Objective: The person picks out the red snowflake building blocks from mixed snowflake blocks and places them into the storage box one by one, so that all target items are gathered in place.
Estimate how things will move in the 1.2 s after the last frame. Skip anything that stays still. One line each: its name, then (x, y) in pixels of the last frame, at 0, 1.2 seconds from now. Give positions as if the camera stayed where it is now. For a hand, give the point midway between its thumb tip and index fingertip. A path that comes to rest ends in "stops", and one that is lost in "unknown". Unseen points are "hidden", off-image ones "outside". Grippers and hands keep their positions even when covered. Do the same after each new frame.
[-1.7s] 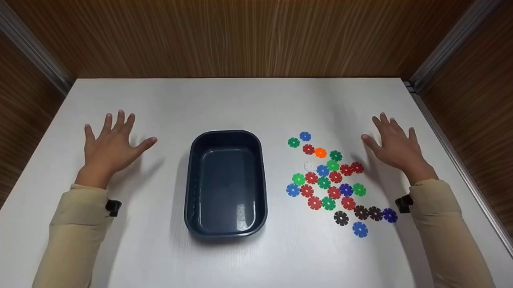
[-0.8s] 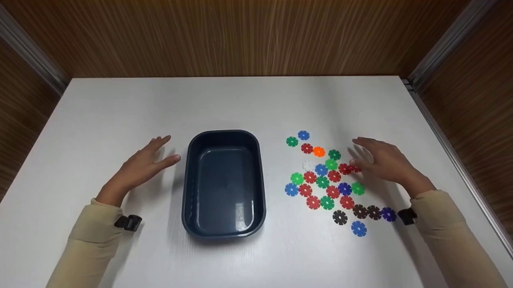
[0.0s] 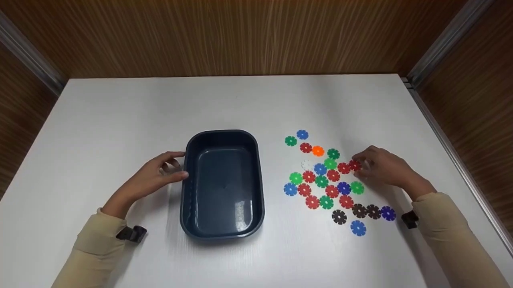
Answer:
red snowflake block: (354, 166) (336, 157)
right hand: (359, 166) (339, 159)

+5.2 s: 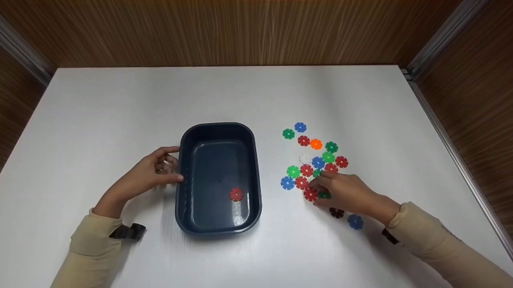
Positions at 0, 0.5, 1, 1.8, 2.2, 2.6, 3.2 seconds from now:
red snowflake block: (310, 194) (310, 195) (307, 188) (262, 182) (244, 172) (232, 166) (231, 174)
right hand: (317, 196) (317, 197) (314, 189) (268, 181) (252, 170) (241, 164) (243, 163)

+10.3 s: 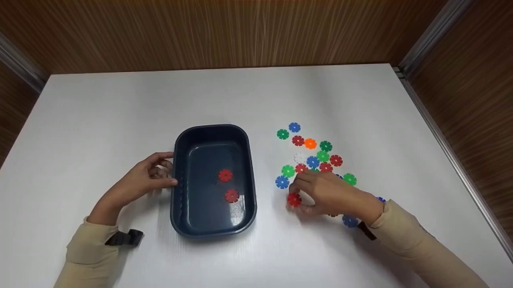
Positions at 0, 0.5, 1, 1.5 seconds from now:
red snowflake block: (294, 200) (264, 191) (232, 206) (225, 221)
right hand: (299, 200) (269, 191) (238, 202) (236, 201)

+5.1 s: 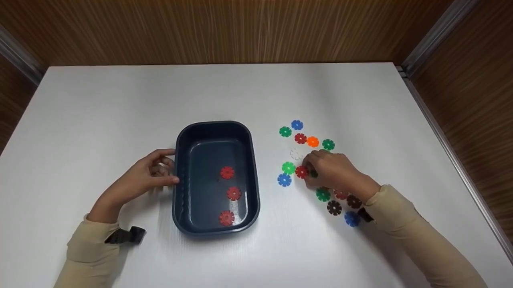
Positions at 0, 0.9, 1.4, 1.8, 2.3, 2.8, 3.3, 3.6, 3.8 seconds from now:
red snowflake block: (301, 171) (303, 193) (303, 193) (304, 194) (306, 193) (305, 193) (304, 192) (304, 192) (301, 188)
right hand: (310, 173) (309, 191) (307, 194) (308, 195) (309, 195) (308, 194) (308, 193) (308, 192) (305, 187)

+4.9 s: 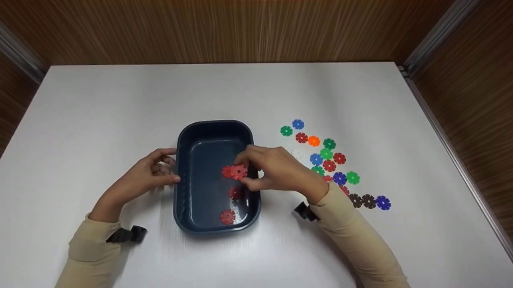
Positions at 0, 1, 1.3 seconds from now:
red snowflake block: (239, 171) (217, 195) (217, 195)
right hand: (245, 171) (225, 178) (247, 171)

